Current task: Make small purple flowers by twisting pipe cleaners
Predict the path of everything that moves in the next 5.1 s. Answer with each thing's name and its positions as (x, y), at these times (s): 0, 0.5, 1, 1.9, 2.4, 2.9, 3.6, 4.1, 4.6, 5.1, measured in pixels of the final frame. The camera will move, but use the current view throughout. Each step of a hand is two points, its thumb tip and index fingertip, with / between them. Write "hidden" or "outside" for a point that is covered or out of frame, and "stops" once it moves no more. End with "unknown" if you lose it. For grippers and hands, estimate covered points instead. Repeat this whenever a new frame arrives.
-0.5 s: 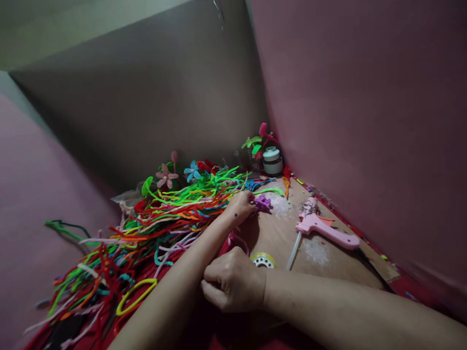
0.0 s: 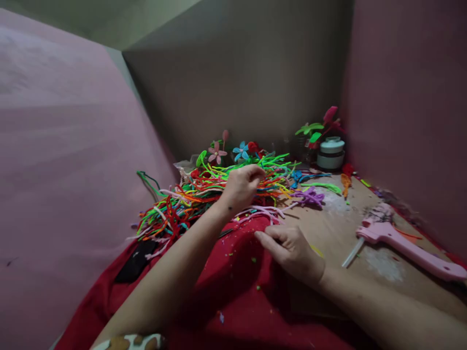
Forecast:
left hand: (262, 177)/(267, 178) (223, 212)/(227, 211) (220, 215)/(224, 218) (221, 206)/(227, 206) (222, 209)/(228, 205) (222, 208)/(227, 204) (221, 208)/(225, 194) stops
right hand: (259, 234)/(279, 253) (253, 256)/(268, 275) (219, 282)/(231, 292) (227, 281)/(238, 291) (217, 285)/(239, 297) (224, 189)/(222, 187) (229, 195)/(232, 194) (230, 198)/(229, 198) (237, 177)/(236, 176) (239, 187)/(240, 190)

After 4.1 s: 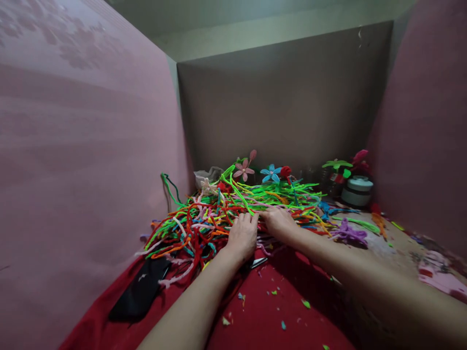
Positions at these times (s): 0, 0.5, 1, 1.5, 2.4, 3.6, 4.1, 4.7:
blue pipe cleaner flower: (271, 174) (271, 174) (271, 174) (271, 174) (271, 174) (255, 160) (243, 164) (240, 165)
red pipe cleaner flower: (285, 173) (285, 173) (285, 173) (285, 173) (285, 173) (265, 152) (257, 153) (253, 157)
right hand: (263, 219)/(259, 218) (269, 197)/(265, 196) (271, 208)/(268, 211) (270, 208)/(268, 211) (269, 202)/(265, 203) (262, 167)/(252, 161) (255, 166)/(253, 167) (260, 170)/(258, 165)

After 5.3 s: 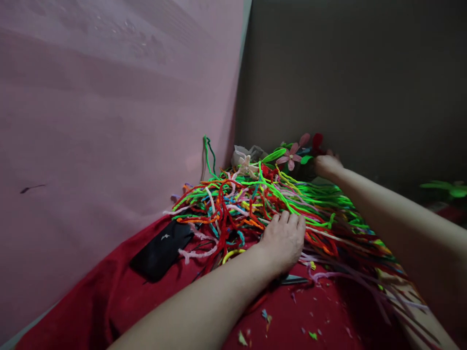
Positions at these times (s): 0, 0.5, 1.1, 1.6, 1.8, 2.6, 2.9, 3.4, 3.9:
bright green pipe cleaner: (281, 198) (281, 198) (281, 198) (281, 198) (281, 198) (303, 194) (301, 195) (303, 214) (316, 215)
red pipe cleaner flower: (317, 144) (320, 145) (329, 173) stops
left hand: (302, 234)/(303, 218) (301, 234)/(303, 217) (299, 235)/(303, 218) (299, 234)/(304, 217) (299, 234)/(304, 217) (306, 226)/(308, 213) (301, 232)/(300, 226) (306, 230)/(307, 226) (315, 238)/(311, 221)
right hand: (311, 169)/(313, 164) (322, 163)/(316, 165) (345, 155)/(340, 154) (358, 168)/(351, 167) (357, 169)/(350, 169) (326, 233)/(314, 229) (324, 233)/(316, 233) (327, 251)/(314, 235) (331, 260)/(320, 247)

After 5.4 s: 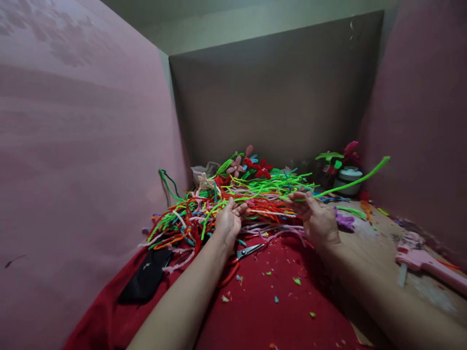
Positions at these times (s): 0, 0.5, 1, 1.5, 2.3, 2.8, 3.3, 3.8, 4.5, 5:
bright green pipe cleaner: (281, 199) (269, 196) (267, 198) (257, 213) (234, 203) (232, 195) (229, 180) (248, 184) hidden hidden
bunch of light purple pipe cleaners: (281, 230) (281, 230) (281, 230) (281, 230) (281, 230) (281, 230) (281, 230) (281, 230) (263, 224) (264, 224)
left hand: (233, 198)/(236, 203) (228, 197)/(233, 199) (264, 202)/(269, 198) (276, 210)/(279, 214) (231, 185)/(234, 191) (230, 184)/(235, 188) (232, 174)/(238, 171) (260, 186)/(261, 185) (246, 225)/(245, 232) (256, 226)/(252, 232)
right hand: (307, 191)/(298, 195) (299, 198)/(292, 198) (289, 201)/(280, 203) (272, 216)/(270, 229) (263, 232)/(263, 244) (284, 204)/(280, 213) (293, 201)/(289, 203) (281, 211)/(279, 220) (276, 222)/(269, 222) (267, 227)/(262, 229)

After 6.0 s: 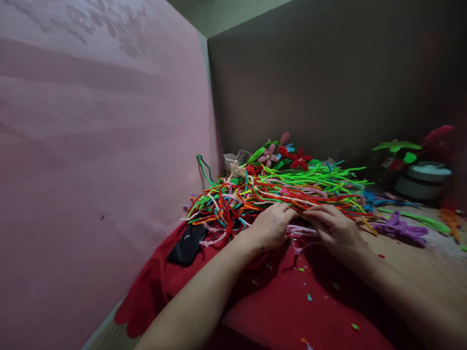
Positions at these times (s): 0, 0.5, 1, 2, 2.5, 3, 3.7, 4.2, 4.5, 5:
pale pink pipe cleaner: hidden hidden (292, 204) (283, 204) (298, 206) (415, 269) (320, 241) (311, 246) (312, 247) (314, 249)
left hand: (286, 227)/(300, 220) (282, 222)/(289, 215) (279, 214)/(282, 212) (281, 220)/(277, 224) (264, 212)/(273, 202) (262, 210)/(266, 204) (263, 220)/(272, 216) (269, 235)/(272, 230) (270, 233)/(275, 226) (236, 202)/(236, 202)
right hand: (312, 219)/(300, 215) (306, 217)/(296, 207) (308, 221)/(295, 215) (274, 218)/(269, 222) (302, 203)/(294, 208) (394, 162)/(380, 178) (303, 187)/(300, 188) (286, 196)/(286, 201) (284, 201)/(283, 205) (285, 200)/(285, 208)

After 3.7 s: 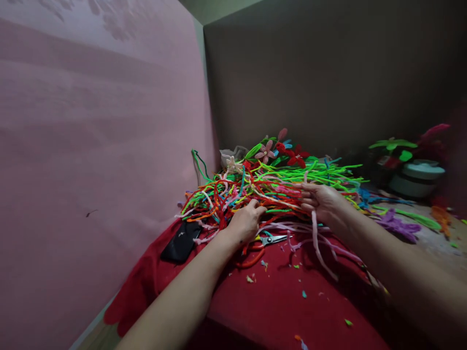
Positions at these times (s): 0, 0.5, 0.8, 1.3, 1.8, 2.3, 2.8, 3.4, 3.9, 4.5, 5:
pale pink pipe cleaner: (316, 238) (307, 244) (308, 244) (310, 246) (309, 246) (309, 246) (301, 236) (303, 235) (303, 238) (305, 234) (303, 234)
pink pipe cleaner: hidden hidden hidden (236, 189) (237, 185) (221, 153) (338, 164) (293, 189) (291, 193) (289, 188) (294, 186)
left hand: (259, 217)/(268, 214) (265, 233)/(268, 227) (266, 230)/(271, 224) (232, 200)/(232, 199) (233, 200)/(232, 201) (203, 160)/(206, 165) (274, 203)/(275, 204) (261, 217)/(260, 216) (244, 190)/(246, 189) (242, 185)/(245, 186) (251, 194)/(252, 197)
right hand: (300, 185)/(297, 185) (282, 194)/(283, 198) (281, 198)/(280, 202) (282, 198)/(282, 205) (283, 198)/(281, 205) (285, 196)/(282, 202) (283, 177)/(280, 182) (270, 195)/(274, 198) (269, 200)/(278, 210) (275, 184)/(273, 192) (272, 193)/(269, 192)

